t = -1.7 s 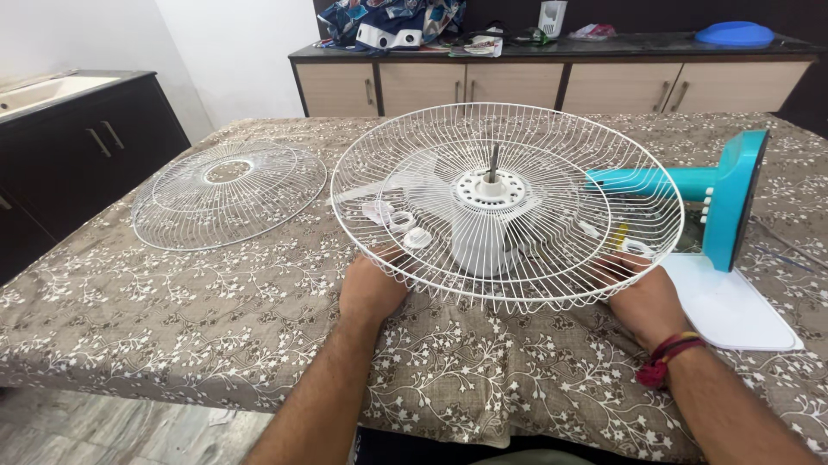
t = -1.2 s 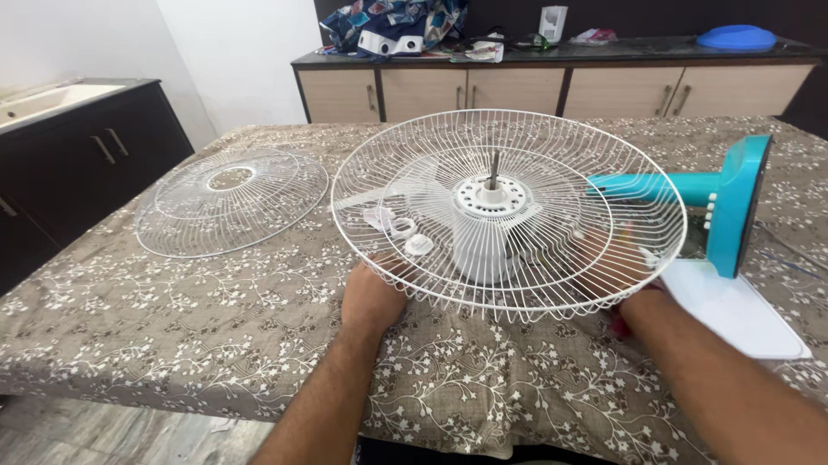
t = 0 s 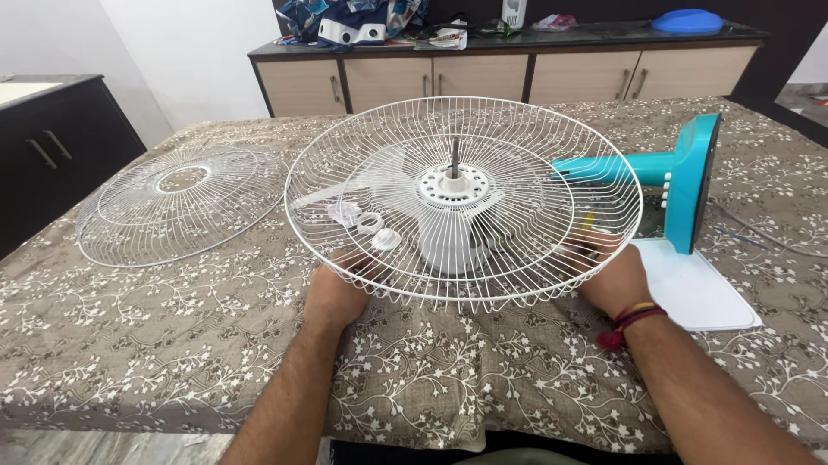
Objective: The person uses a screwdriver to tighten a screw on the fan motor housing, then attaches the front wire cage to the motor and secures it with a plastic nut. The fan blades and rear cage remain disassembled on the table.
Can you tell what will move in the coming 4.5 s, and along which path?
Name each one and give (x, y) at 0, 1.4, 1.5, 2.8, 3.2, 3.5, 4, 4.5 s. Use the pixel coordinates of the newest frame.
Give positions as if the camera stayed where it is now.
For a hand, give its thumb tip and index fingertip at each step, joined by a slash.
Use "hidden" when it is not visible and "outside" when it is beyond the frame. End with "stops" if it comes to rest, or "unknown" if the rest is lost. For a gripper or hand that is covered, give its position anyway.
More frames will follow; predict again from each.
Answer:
white wire fan cage with perforated hub: (458, 191) (457, 189) (459, 191) (460, 185) (459, 182) (459, 180) (469, 175) (461, 177)
white plastic lock nut: hidden (590, 235) (593, 236) (630, 202) (627, 209) (629, 202) (632, 202) hidden
left hand: (378, 268)/(374, 258) (266, 202)/(306, 206) (275, 191)/(319, 205) (404, 219)/(420, 210) (432, 210)/(443, 203) (438, 211)/(446, 205) (404, 234)/(406, 224) (381, 182)/(382, 159)
right hand: (560, 259)/(559, 245) (581, 241)/(583, 225) (580, 241)/(588, 224) (627, 159)/(597, 173) (618, 165)/(597, 180) (628, 163)/(603, 174) (623, 161)/(609, 180) (617, 170)/(606, 155)

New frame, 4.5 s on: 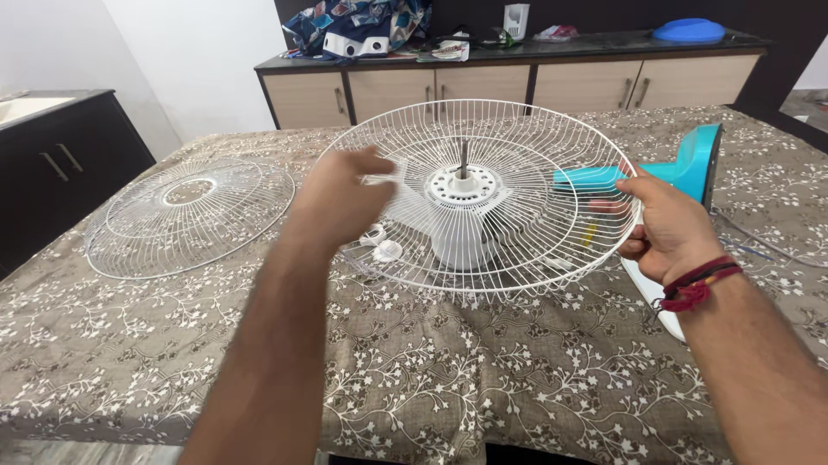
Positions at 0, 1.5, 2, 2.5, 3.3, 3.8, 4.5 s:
white wire fan cage with perforated hub: (467, 189) (477, 205) (486, 212) (483, 217) (489, 216) (495, 216) (499, 218)
white plastic lock nut: hidden (536, 224) (541, 249) (537, 224) (487, 213) stops
left hand: (387, 193)/(389, 170) (506, 275)/(473, 205) (518, 300)/(484, 226) (510, 280)/(481, 224) (514, 284)/(488, 229) (496, 282)/(479, 232) (487, 273)/(476, 229)
right hand: (623, 185)/(613, 170) (518, 231)/(498, 207) (515, 257)/(504, 226) (522, 237)/(516, 201) (487, 237)/(481, 190) (497, 231)/(480, 192) (499, 235)/(487, 204)

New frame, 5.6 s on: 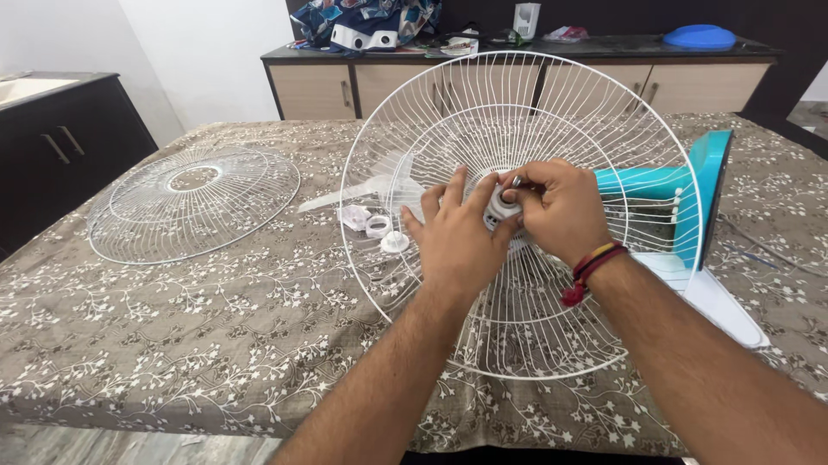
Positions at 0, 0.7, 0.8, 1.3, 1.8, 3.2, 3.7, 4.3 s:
white plastic lock nut: (505, 201) (500, 202) (499, 205) (498, 204) (498, 213) (496, 214) (494, 214) (490, 219)
left hand: (516, 223)/(491, 175) (509, 219)/(497, 180) (508, 224)/(498, 184) (515, 224)/(493, 178) (496, 230)/(495, 194) (489, 228)/(467, 179) (493, 233)/(477, 218) (496, 237)/(498, 192)
right hand: (518, 192)/(506, 181) (517, 192)/(505, 186) (517, 194)/(504, 188) (519, 198)/(503, 194) (512, 205)/(497, 197) (512, 209)/(497, 205) stops

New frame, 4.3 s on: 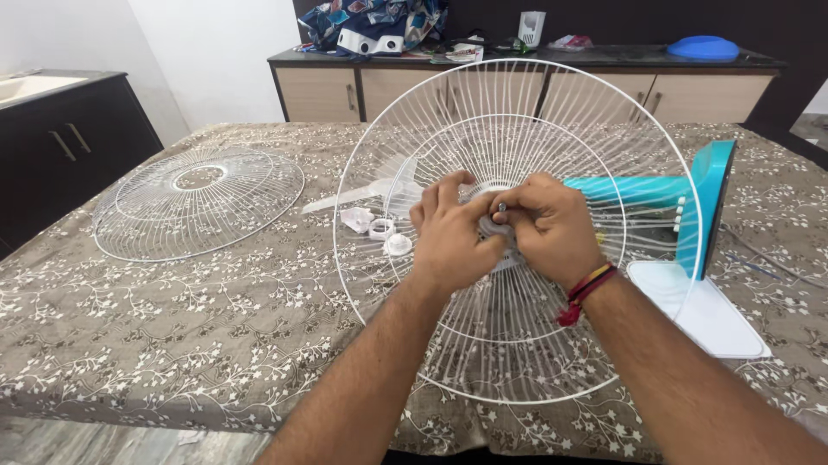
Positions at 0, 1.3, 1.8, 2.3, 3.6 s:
left hand: (499, 239)/(502, 194) (477, 237)/(487, 204) (512, 236)/(497, 196) (503, 230)/(495, 183) (487, 206)/(478, 198)

